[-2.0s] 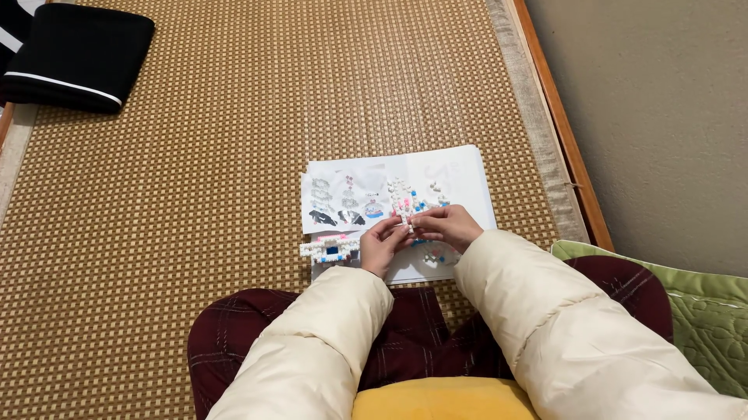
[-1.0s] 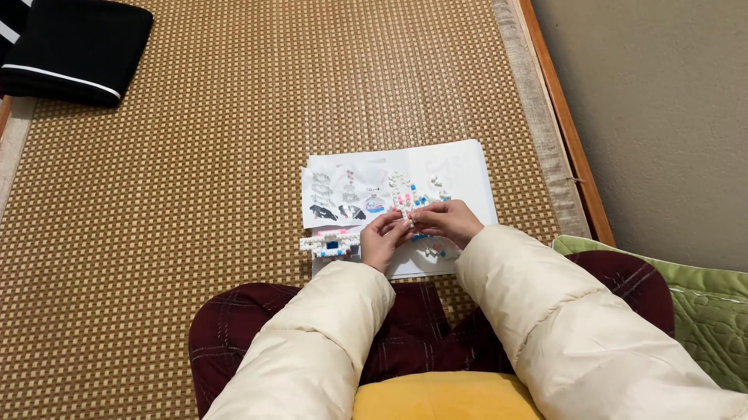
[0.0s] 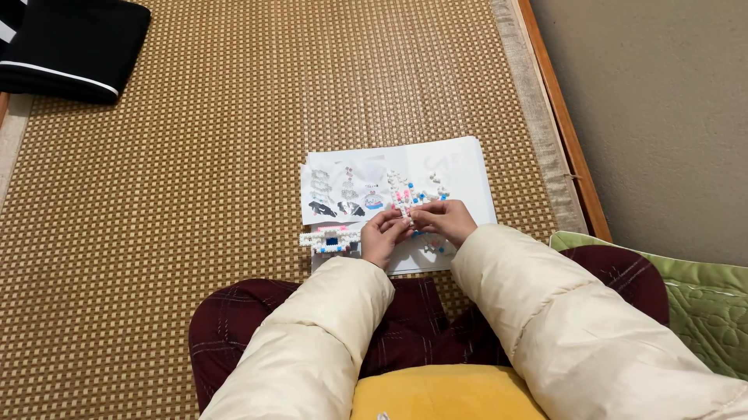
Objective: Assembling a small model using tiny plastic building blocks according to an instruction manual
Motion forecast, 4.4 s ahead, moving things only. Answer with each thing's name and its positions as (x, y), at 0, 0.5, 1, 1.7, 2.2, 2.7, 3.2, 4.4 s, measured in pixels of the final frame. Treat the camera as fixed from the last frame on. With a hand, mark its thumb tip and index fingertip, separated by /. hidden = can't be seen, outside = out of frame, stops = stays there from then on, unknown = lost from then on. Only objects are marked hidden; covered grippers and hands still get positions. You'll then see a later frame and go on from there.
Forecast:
flat white block sub-assembly: (403, 199) (405, 200) (408, 201) (406, 200) (416, 203) (416, 199) (417, 198) (421, 192)
tiny white brick: hidden hidden hidden hidden (437, 193) (433, 201) (431, 201) (419, 206)
right hand: (414, 216)/(415, 211) (418, 219)/(420, 217) (421, 219)/(422, 219) (449, 201)/(446, 191) (438, 197)/(438, 192) (432, 206)/(435, 200) (433, 207)/(434, 202) (424, 212)/(424, 206)

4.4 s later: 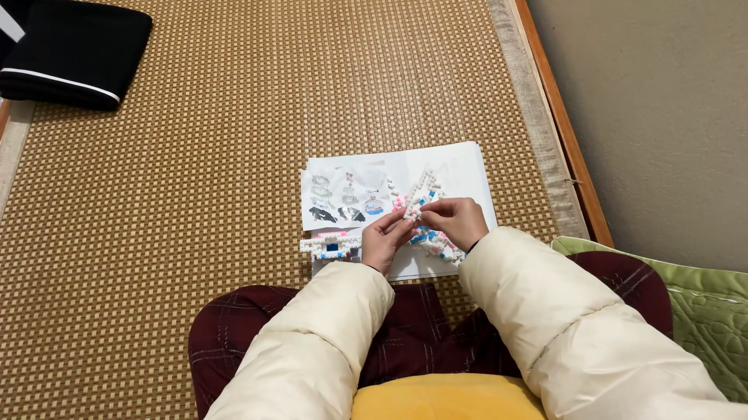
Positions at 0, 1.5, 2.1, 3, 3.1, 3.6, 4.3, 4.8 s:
left hand: (410, 222)/(403, 210) (412, 221)/(405, 210) (412, 222)/(405, 211) (411, 224)/(406, 213) (411, 224)/(406, 214) (412, 225)/(406, 214) (415, 222)/(409, 218) (414, 222)/(410, 229)
right hand: (424, 217)/(424, 211) (426, 215)/(421, 209) (423, 218)/(420, 210) (424, 220)/(422, 213) (424, 220)/(422, 213) (424, 222)/(422, 215) (431, 219)/(437, 217) (427, 223)/(437, 220)

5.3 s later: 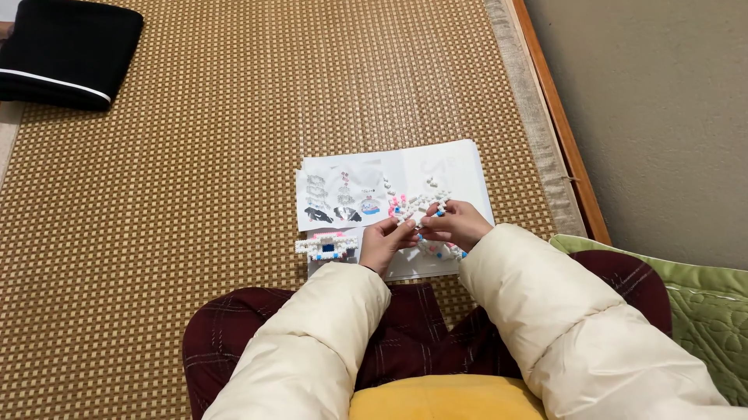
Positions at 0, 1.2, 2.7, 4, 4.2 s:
white, pink and blue block model: (327, 247) (327, 247) (356, 252) (396, 218) (396, 215)
flat white block sub-assembly: (421, 211) (426, 220) (419, 219) (417, 199) (416, 196)
left hand: (413, 223)/(409, 230) (428, 239)/(418, 242) (366, 268)/(349, 247) (402, 225)/(395, 201) (402, 226)/(396, 203)
right hand: (424, 221)/(429, 215) (439, 255)/(426, 199) (421, 244)/(419, 208) (421, 215)/(430, 183) (419, 210)/(427, 179)

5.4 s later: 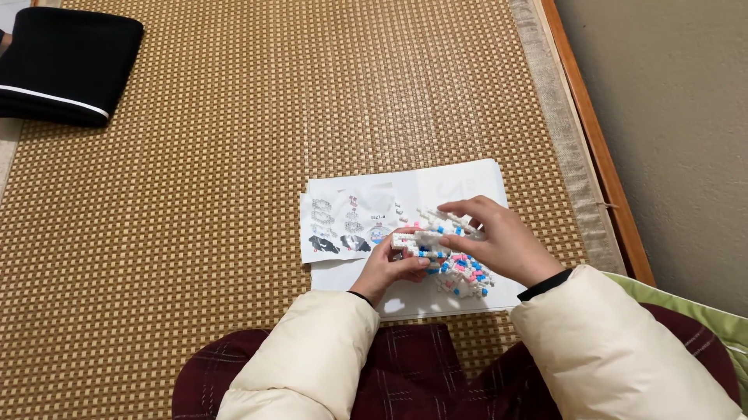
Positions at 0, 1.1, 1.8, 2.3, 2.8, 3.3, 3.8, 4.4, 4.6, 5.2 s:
flat white block sub-assembly: (443, 229) (436, 238) (427, 241) hidden hidden hidden hidden hidden hidden hidden
left hand: (426, 262)/(421, 233) (425, 261)/(418, 231) (423, 260)/(418, 235) (425, 257)/(417, 248) (423, 251)/(419, 243) (417, 242)/(417, 240) (416, 240)/(417, 239) (418, 240)/(417, 238) (419, 241)/(418, 238) (418, 248)/(415, 225)
right hand: (441, 243)/(443, 211) (436, 258)/(434, 242) (424, 255)/(421, 241) (428, 247)/(419, 234) (433, 243)/(420, 232) (445, 248)/(421, 228) (448, 251)/(420, 228) (443, 250)/(423, 225) (443, 244)/(420, 225) (449, 252)/(435, 183)

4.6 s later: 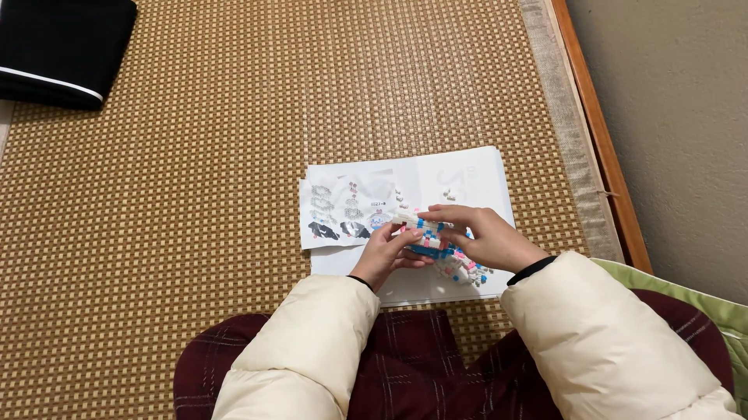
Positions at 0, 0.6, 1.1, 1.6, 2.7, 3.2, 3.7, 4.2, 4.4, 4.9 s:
white, pink and blue block model: (425, 236) (426, 227) (423, 225) (420, 220) (417, 211) (416, 213) (418, 214) (421, 216) (420, 217) (417, 208)
left hand: (420, 231)/(419, 228) (419, 238)/(416, 215) (422, 237)/(418, 209) (434, 248)/(419, 194) (427, 233)/(406, 191) (429, 243)/(412, 193) (429, 238)/(418, 192) (429, 238)/(420, 194) (430, 241)/(421, 195) (406, 212)/(406, 209)
right hand: (445, 234)/(422, 215) (451, 241)/(437, 172) (449, 241)/(431, 182) (434, 226)/(429, 208) (433, 227)/(433, 200) (435, 228)/(436, 201) (430, 220)/(431, 203) (430, 218)/(434, 207) (432, 219)/(435, 206) (436, 214)/(445, 178)

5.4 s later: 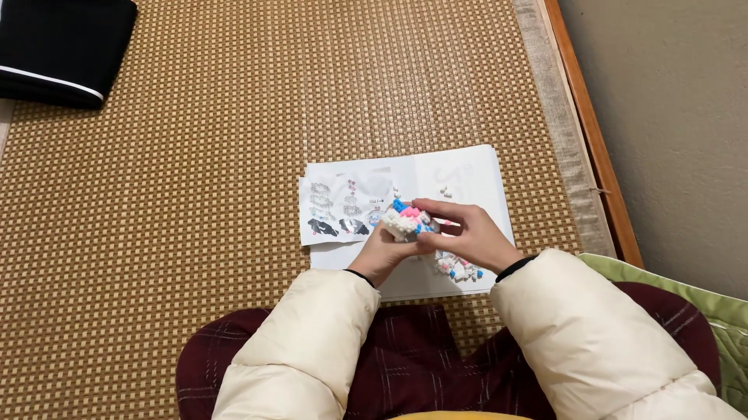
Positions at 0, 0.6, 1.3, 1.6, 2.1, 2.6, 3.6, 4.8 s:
left hand: (433, 253)/(419, 211) (435, 242)/(417, 205) (434, 237)/(413, 197) (433, 238)/(415, 198) (433, 237)/(414, 200) (430, 246)/(415, 204) (413, 254)/(401, 204) (417, 238)/(409, 197)
right hand: (418, 240)/(416, 203) (418, 238)/(414, 204) (418, 238)/(419, 217) (411, 235)/(410, 218) (411, 234)/(412, 224) (411, 241)/(412, 221) (427, 237)/(426, 219) (423, 227)/(424, 215)

